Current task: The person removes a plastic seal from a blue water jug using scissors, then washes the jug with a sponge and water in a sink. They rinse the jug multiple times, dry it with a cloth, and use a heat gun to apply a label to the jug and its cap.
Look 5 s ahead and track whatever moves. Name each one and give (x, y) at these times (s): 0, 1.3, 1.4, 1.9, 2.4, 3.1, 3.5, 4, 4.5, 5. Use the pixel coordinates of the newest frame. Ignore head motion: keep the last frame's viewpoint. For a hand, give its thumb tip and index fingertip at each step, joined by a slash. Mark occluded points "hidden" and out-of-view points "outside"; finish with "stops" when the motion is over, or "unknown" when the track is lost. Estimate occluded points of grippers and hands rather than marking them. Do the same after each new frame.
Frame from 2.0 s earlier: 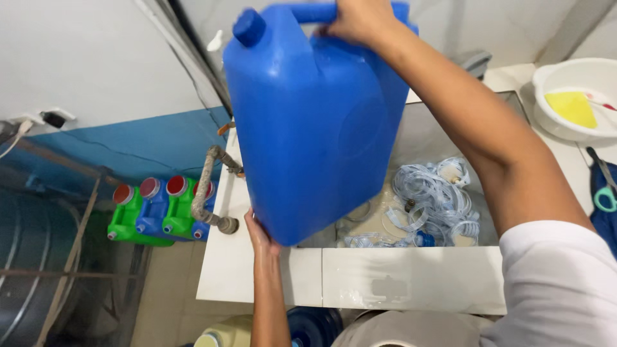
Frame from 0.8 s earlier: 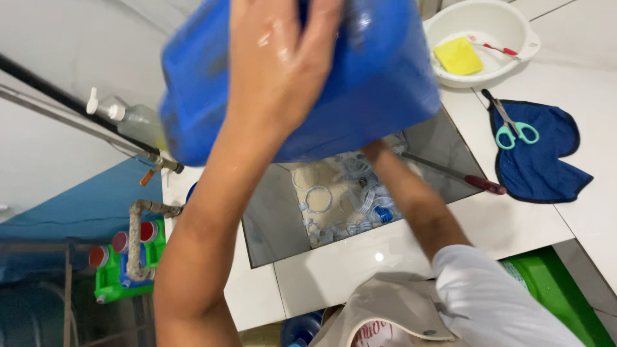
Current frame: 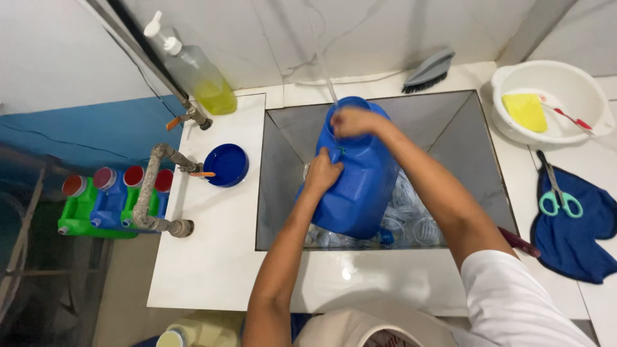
large blue water jug: (352, 172) (362, 163) (362, 163) (378, 158) (349, 176) (293, 105) (239, 82) (236, 91) (262, 95) (381, 104)
left hand: (339, 162)/(326, 150) (349, 140)/(344, 124) (349, 138)/(345, 124) (371, 134)/(369, 114) (332, 145)/(331, 153) (250, 191)/(269, 184) (156, 201)/(183, 184) (168, 200)/(193, 186) (191, 198)/(212, 187) (280, 74)/(282, 47)
right hand: (332, 137)/(330, 131) (328, 92)/(324, 97) (322, 92)/(319, 96) (328, 88)/(325, 94) (342, 154)/(323, 126) outside unknown

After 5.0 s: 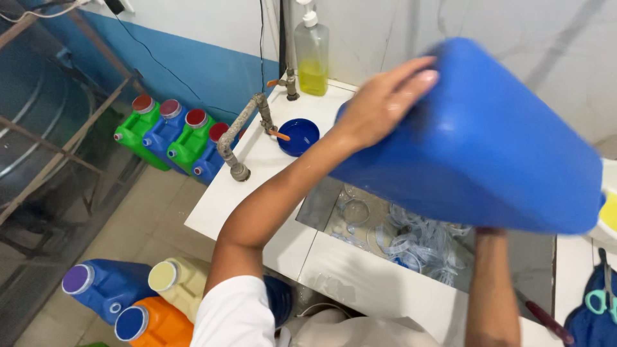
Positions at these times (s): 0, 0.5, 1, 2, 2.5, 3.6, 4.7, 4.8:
large blue water jug: (472, 149) (518, 168) (516, 171) (534, 187) (548, 173) (538, 168) (516, 157) (507, 152)
orange valve lever on bent pipe: (280, 136) (278, 130) (262, 119) (262, 121) (262, 121) (264, 121) (282, 140) (282, 140)
left hand: (419, 87)/(423, 67) (286, 115)/(286, 113) (269, 112)/(257, 100) (270, 119)/(258, 105) (271, 120)/(258, 106) (272, 120)/(260, 106) (353, 118)/(378, 114) (354, 122)/(380, 118)
right hand: (482, 169)/(488, 154) (442, 190)/(445, 177) (452, 192)/(454, 181) (461, 194)/(460, 184) (475, 175)/(474, 165) (487, 177)/(486, 169) (469, 172)/(466, 166) (468, 169)/(466, 163)

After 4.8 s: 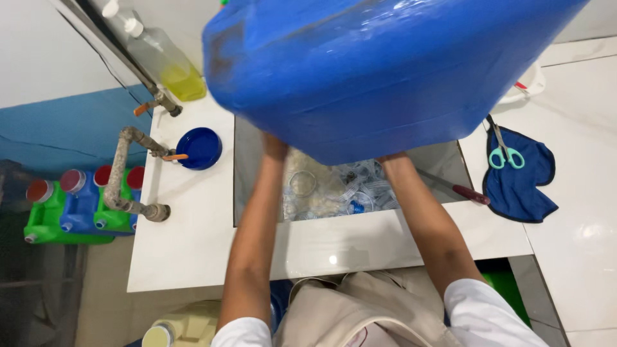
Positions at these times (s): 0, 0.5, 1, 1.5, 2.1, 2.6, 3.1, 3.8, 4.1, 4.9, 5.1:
large blue water jug: (376, 67) (335, 129) (330, 146) (332, 136) (339, 148) (281, 94) (244, 87) (394, 84) (405, 83) (426, 87) (420, 78)
orange valve lever on bent pipe: (175, 157) (175, 157) (175, 157) (175, 157) (175, 157) (175, 157) (165, 150) (148, 138) (143, 135) (141, 141) (143, 142)
left hand: (233, 105)/(260, 89) (158, 115)/(156, 93) (327, 131)/(319, 114) (322, 101)/(310, 87) (335, 119)/(328, 121) (248, 161)/(266, 165) (102, 174)/(141, 160) (167, 125)/(164, 130) (135, 115)/(139, 120) (159, 137)/(135, 130) (158, 137)/(132, 129)
right hand: (351, 99)/(350, 94) (408, 73)/(428, 57) (319, 101)/(323, 94) (285, 68)/(283, 77) (334, 126)/(320, 96) (244, 27)/outside (303, 12)/(304, 7) (359, 122)/(348, 120) (365, 121)/(353, 118) (378, 124)/(365, 117) (373, 118)/(360, 112)

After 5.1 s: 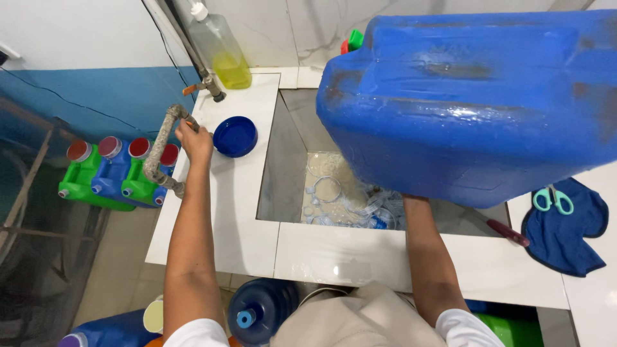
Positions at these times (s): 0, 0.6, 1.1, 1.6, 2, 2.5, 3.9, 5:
large blue water jug: (472, 106) (467, 107) (391, 77) (444, 79) (381, 59) (551, 129) outside outside
orange valve lever on bent pipe: (189, 124) (206, 140) (220, 142) stops
left hand: (202, 122)/(180, 110) (228, 146)/(208, 127) (213, 99)/(225, 89) (321, 135)/(323, 108) (328, 140)/(323, 109) (412, 150)/(410, 98) outside outside
right hand: (415, 138)/(402, 130) (414, 138)/(400, 129) (409, 109)/(390, 105) (469, 102)/(445, 95) (489, 121)/(486, 111) (538, 188)/(527, 178) outside outside

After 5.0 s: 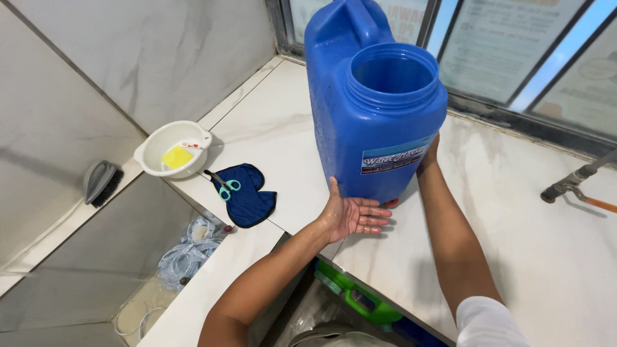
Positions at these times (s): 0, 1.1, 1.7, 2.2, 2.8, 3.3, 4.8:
large blue water jug: (371, 106) hidden hidden hidden hidden (370, 148) (370, 148)
round dark blue jug cap: outside outside (22, 284) outside (90, 280) (176, 242) (473, 227)
left hand: (334, 175)/(379, 201) outside (43, 268)/(55, 257) (46, 279)/(47, 266) outside (165, 253)/(176, 246) (586, 276)/(575, 266)
right hand: (428, 111)/(413, 105) (119, 247)/(114, 246) (12, 255)/(16, 263) (72, 260)/(53, 263) (110, 272)/(104, 262) (203, 223)/(207, 218) outside

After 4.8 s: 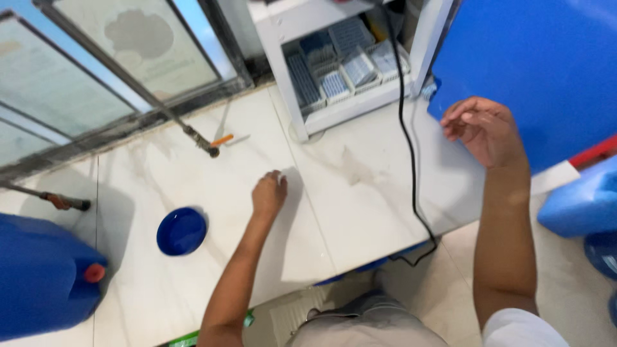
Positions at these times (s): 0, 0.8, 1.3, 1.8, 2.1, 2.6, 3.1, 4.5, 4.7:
translucent white round lid: hidden hidden (328, 75) (328, 153) outside outside outside outside outside
left hand: (284, 178)/(278, 175) (298, 176)/(298, 175) (311, 151)/(311, 149) (280, 188)/(273, 169) outside outside outside outside outside
right hand: (460, 119)/(450, 123) (288, 110)/(284, 105) (356, 70)/(352, 69) (353, 131)/(348, 129) (91, 324)/(101, 321) outside outside outside outside

